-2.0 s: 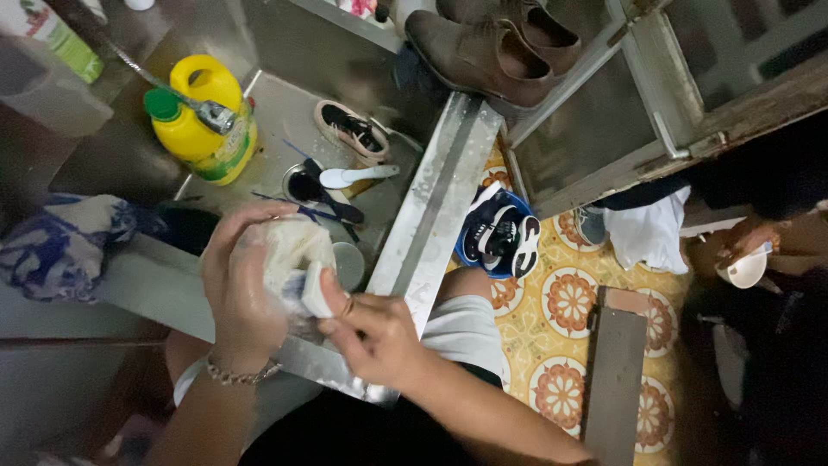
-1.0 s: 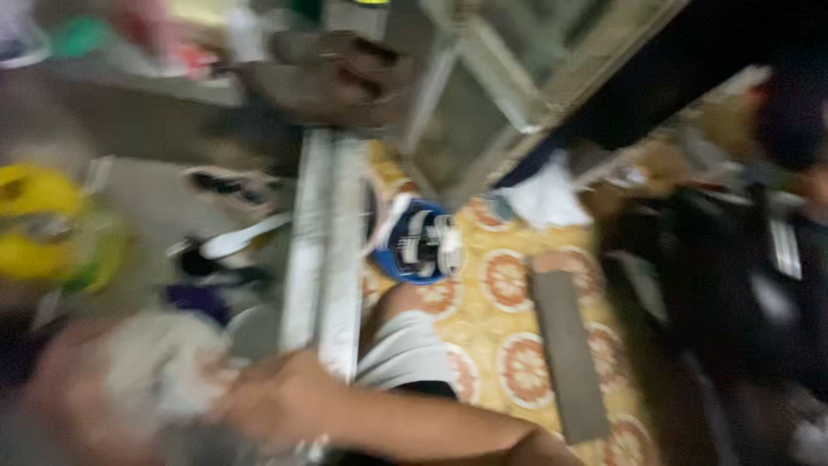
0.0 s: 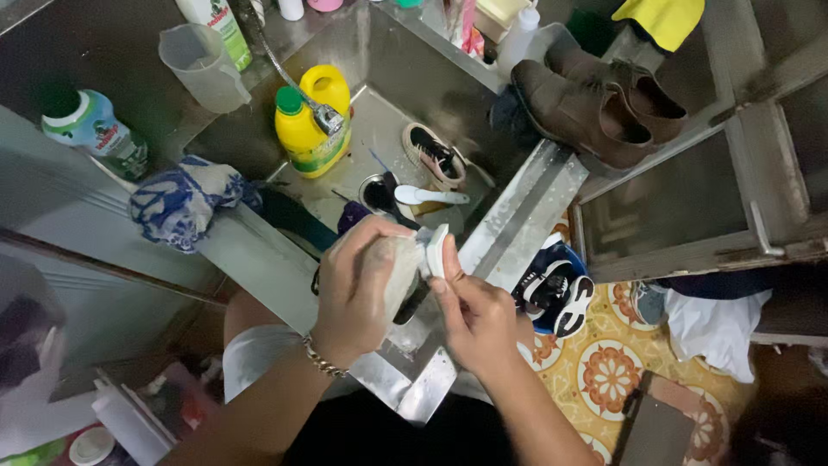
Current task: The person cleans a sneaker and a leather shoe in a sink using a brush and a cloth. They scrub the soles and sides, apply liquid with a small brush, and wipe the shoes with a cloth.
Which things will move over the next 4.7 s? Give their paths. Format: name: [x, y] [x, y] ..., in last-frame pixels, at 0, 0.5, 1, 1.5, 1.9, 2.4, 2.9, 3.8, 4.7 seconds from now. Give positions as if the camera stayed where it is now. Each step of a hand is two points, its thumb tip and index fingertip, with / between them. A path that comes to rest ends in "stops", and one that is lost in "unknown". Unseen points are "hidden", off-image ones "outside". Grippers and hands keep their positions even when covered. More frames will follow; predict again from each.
pink, black and cream sneaker: [399, 274] [397, 274] [386, 271] [366, 281] [308, 316] [314, 358] [329, 346] [320, 366] [331, 369]
white brush with blue bristles: [436, 254] [415, 283] [409, 270] [428, 267] [364, 293] [364, 301] [323, 375] [342, 331] [349, 328]
left hand: [385, 239]/[407, 240] [366, 230]/[400, 233] [381, 237]/[402, 235] [375, 259]/[364, 235] [312, 323]/[270, 296] [301, 386]/[283, 342] [313, 403]/[294, 349] [292, 416]/[277, 374] [301, 427]/[271, 392]
right hand: [431, 288]/[433, 265] [414, 313]/[419, 272] [420, 300]/[426, 258] [431, 294]/[434, 274] [369, 324]/[367, 308] [367, 340]/[364, 314] [357, 395]/[339, 355] [375, 354]/[358, 340] [385, 344]/[370, 334]

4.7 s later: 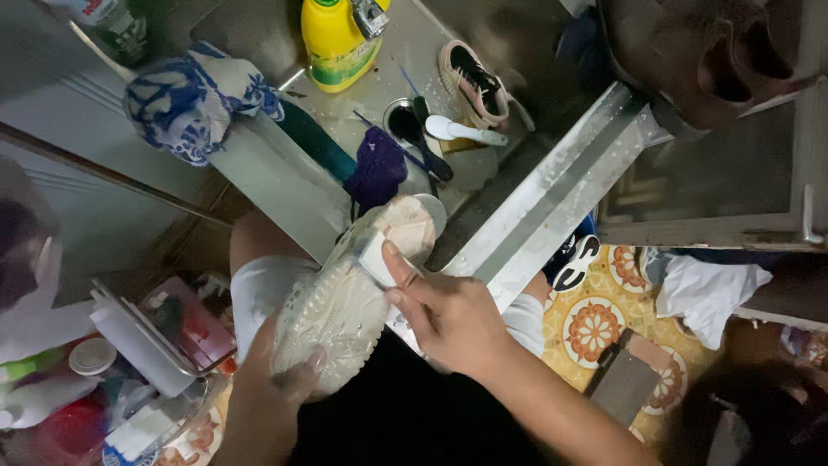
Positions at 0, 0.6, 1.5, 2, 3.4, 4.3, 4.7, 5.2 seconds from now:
pink, black and cream sneaker: [349, 298] [351, 299] [309, 244] [307, 243] [393, 277] [399, 274] [397, 281] [401, 281]
white brush with blue bristles: [380, 261] [388, 275] [426, 200] hidden [428, 291] [433, 292] [465, 253] [462, 271]
left hand: [315, 351]/[284, 310] [319, 351]/[292, 304] [297, 336]/[294, 286] [311, 330]/[285, 275] [372, 337]/[386, 299] [371, 342]/[392, 297] [374, 347]/[392, 299] [377, 347]/[400, 306]
right hand: [417, 286]/[402, 272] [412, 292]/[406, 270] [436, 226]/[435, 228] [417, 222]/[423, 216] [469, 302]/[460, 299] [465, 314]/[460, 297] [480, 285]/[473, 268] [490, 301]/[480, 294]

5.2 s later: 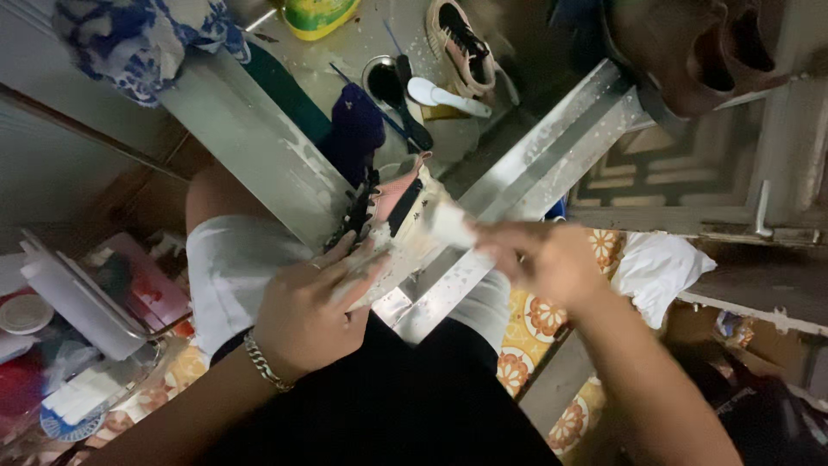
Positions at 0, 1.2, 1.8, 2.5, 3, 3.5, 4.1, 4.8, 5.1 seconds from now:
pink, black and cream sneaker: [391, 230] [396, 232] [387, 218] [378, 228] [396, 225] [397, 224] [393, 229] [401, 211] [404, 212]
white brush with blue bristles: [453, 225] [467, 207] [416, 242] [442, 239] [436, 267] [412, 287] [436, 254] [403, 291] [400, 299]
left hand: [362, 297]/[389, 255] [363, 298]/[384, 254] [373, 288]/[371, 249] [372, 294]/[364, 242] [393, 298]/[394, 253] [392, 302]/[389, 256] [377, 298]/[391, 248] [386, 290]/[392, 242] [408, 287]/[372, 178]
right hand: [479, 256]/[470, 250] [486, 240]/[478, 223] [449, 270]/[436, 248] [451, 264]/[454, 225] [447, 295]/[435, 267] [437, 304]/[421, 279] [443, 277]/[437, 260] [438, 300]/[427, 270] [426, 319]/[423, 289]

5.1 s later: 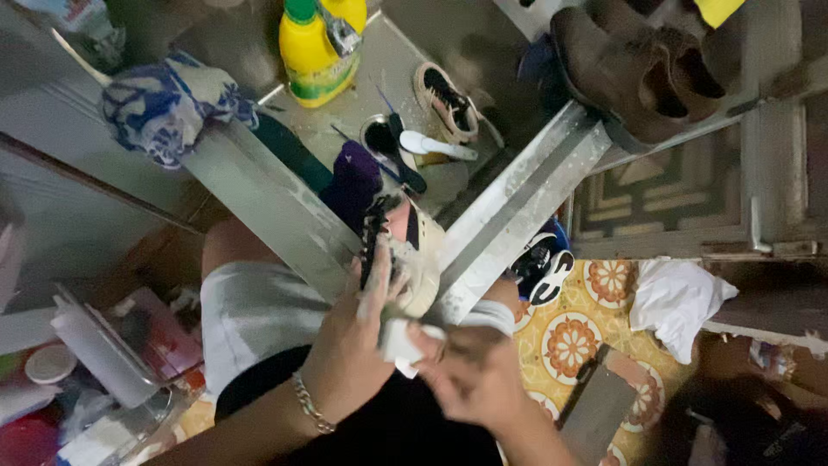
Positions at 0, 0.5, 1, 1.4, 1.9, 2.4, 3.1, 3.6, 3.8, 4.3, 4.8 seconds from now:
pink, black and cream sneaker: [401, 261] [405, 275] [417, 290] [457, 283] [457, 277] [456, 278] [457, 238] [413, 265] [413, 266] [421, 275] [429, 277]
white brush with blue bristles: [404, 342] [433, 335] [477, 278] [527, 274] [492, 271] [521, 260] [525, 236] [494, 239] [449, 278] [472, 273] [465, 297]
left hand: [411, 330]/[371, 234] [420, 347]/[384, 247] [435, 349]/[401, 212] [501, 313]/[504, 260] [507, 295]/[492, 250] [496, 300]/[484, 259] [431, 302]/[410, 251] [394, 315]/[397, 264] [400, 326]/[400, 272] [408, 344]/[418, 279] [407, 339]/[424, 287]
right hand: [429, 359]/[424, 330] [446, 348]/[444, 320] [488, 311]/[492, 299] [527, 300]/[530, 256] [521, 303]/[512, 248] [530, 287]/[524, 241] [522, 258]/[512, 266] [500, 261]/[506, 232] [467, 298]/[466, 273] [482, 296]/[485, 267] [464, 315]/[475, 281]

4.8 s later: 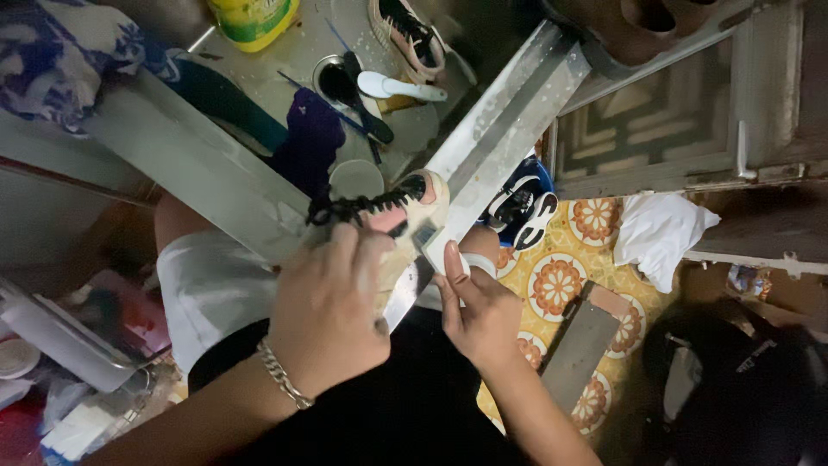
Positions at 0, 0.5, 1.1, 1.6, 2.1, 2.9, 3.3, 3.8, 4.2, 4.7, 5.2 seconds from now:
pink, black and cream sneaker: [391, 233] [387, 231] [380, 233] [381, 228] [382, 229] [376, 219] [259, 172] [201, 163] [260, 165] [335, 170] [324, 159]
white brush with blue bristles: [437, 250] [435, 230] [431, 224] [415, 254] [393, 287] [376, 284] [376, 244] [377, 197] [377, 159] [387, 215] [372, 228]
left hand: [372, 302]/[385, 245] [387, 309]/[399, 263] [372, 315]/[375, 252] [373, 309]/[373, 243] [372, 302]/[361, 238] [373, 300]/[347, 226] [305, 258]/[227, 173] [235, 253]/[208, 197] [310, 249]/[273, 223] [358, 266]/[329, 233] [353, 264]/[320, 235]
right hand: [438, 269]/[447, 232] [429, 264]/[442, 230] [434, 260]/[439, 239] [419, 290]/[418, 292] [410, 314]/[408, 297] [406, 301]/[395, 279] [371, 190]/[368, 180] [349, 142]/[348, 134] [400, 205]/[379, 150] [393, 254]/[392, 245] [388, 256]/[385, 231]

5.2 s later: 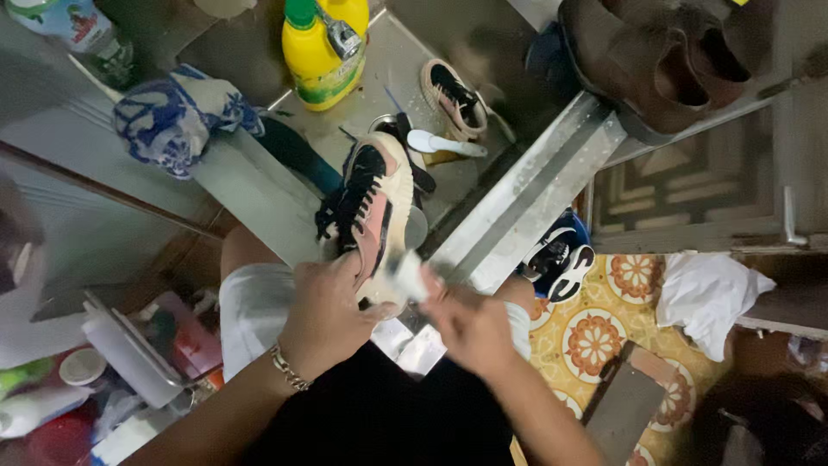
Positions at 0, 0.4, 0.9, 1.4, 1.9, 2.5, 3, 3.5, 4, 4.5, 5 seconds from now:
pink, black and cream sneaker: [375, 217] [364, 226] [355, 228] [342, 226] [344, 225] [371, 231] [399, 228] [383, 230] [346, 219] [344, 226] [353, 238]
white brush with blue bristles: [411, 278] [411, 273] [419, 271] [417, 281] [410, 282] [463, 252] [465, 264] [463, 220] [423, 216] [432, 180] [398, 131]
left hand: [394, 311]/[367, 284] [392, 313]/[364, 283] [389, 313]/[354, 223] [378, 311]/[358, 263] [385, 304]/[358, 300] [420, 282]/[404, 270] [412, 267]/[400, 275] [382, 270]/[377, 248] [341, 268]/[349, 274] [344, 287]/[342, 252] [285, 303]/[306, 289]
right hand: [424, 305]/[423, 282] [423, 316]/[418, 291] [428, 305]/[426, 283] [426, 307]/[427, 282] [423, 306]/[427, 276] [463, 284]/[477, 249] [464, 286]/[486, 253] [457, 258]/[479, 223] [421, 244]/[434, 204] [438, 212]/[441, 180] [453, 136]/[460, 129]

